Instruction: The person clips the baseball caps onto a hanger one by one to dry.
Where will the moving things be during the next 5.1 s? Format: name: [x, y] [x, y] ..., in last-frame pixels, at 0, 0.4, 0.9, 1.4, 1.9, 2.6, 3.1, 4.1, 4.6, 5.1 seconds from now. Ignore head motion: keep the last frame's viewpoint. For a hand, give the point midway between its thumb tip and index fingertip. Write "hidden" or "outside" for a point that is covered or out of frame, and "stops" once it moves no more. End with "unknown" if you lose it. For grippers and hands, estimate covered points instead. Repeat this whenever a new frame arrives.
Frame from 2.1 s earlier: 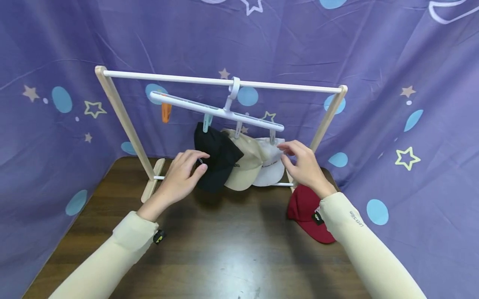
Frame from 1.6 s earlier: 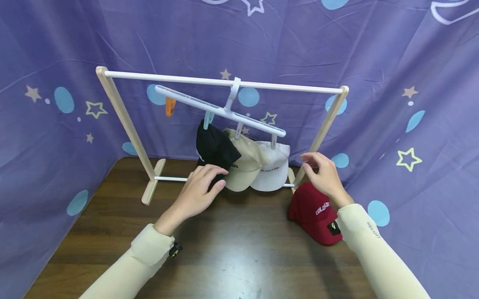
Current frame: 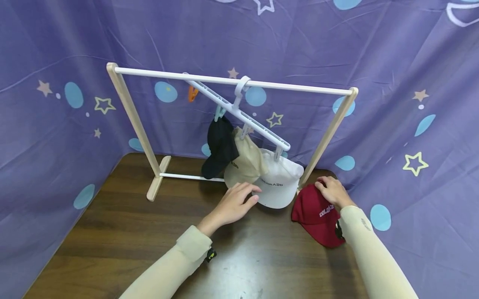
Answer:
red baseball cap: [317, 214] [317, 214] [319, 218] [317, 221] [314, 225] [300, 224] [281, 219] [257, 219] [245, 215] [232, 215]
left hand: [255, 195] [256, 196] [257, 196] [258, 196] [258, 196] [259, 196] [258, 193] [247, 192] [237, 191] [226, 187]
right hand: [311, 181] [311, 183] [312, 187] [311, 190] [306, 193] [295, 195] [283, 193] [259, 188] [251, 191] [241, 192]

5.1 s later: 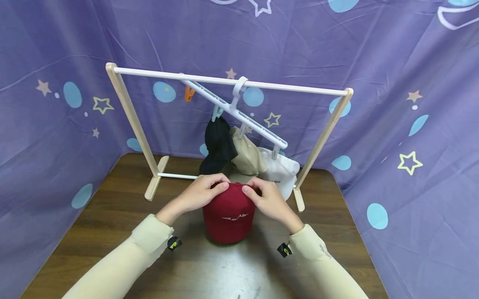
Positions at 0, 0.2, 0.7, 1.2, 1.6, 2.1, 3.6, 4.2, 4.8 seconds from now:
red baseball cap: [229, 213] [223, 213] [210, 203] [203, 191] [198, 180] [193, 169] [200, 154] [203, 157] [206, 159]
left hand: [224, 186] [217, 184] [199, 174] [190, 163] [184, 152] [180, 137] [181, 99] [181, 74] [184, 87]
right hand: [239, 191] [232, 191] [215, 182] [206, 171] [201, 162] [195, 148] [187, 123] [190, 126] [194, 129]

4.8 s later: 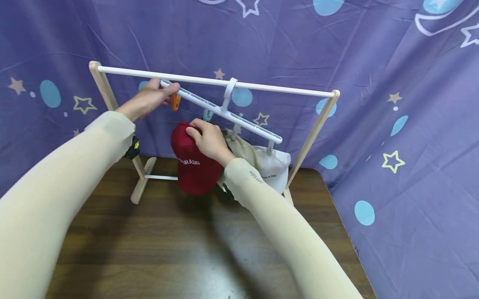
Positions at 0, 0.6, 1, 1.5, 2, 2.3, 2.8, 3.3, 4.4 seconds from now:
red baseball cap: [195, 160] [199, 163] [198, 164] [198, 170] [196, 163] [196, 163] [194, 160] [195, 162] [187, 159]
left hand: [172, 87] [171, 101] [174, 104] [175, 106] [174, 107] [174, 107] [175, 109] [176, 114] [164, 115]
right hand: [182, 129] [182, 134] [180, 135] [174, 138] [174, 133] [174, 133] [176, 128] [178, 130] [199, 140]

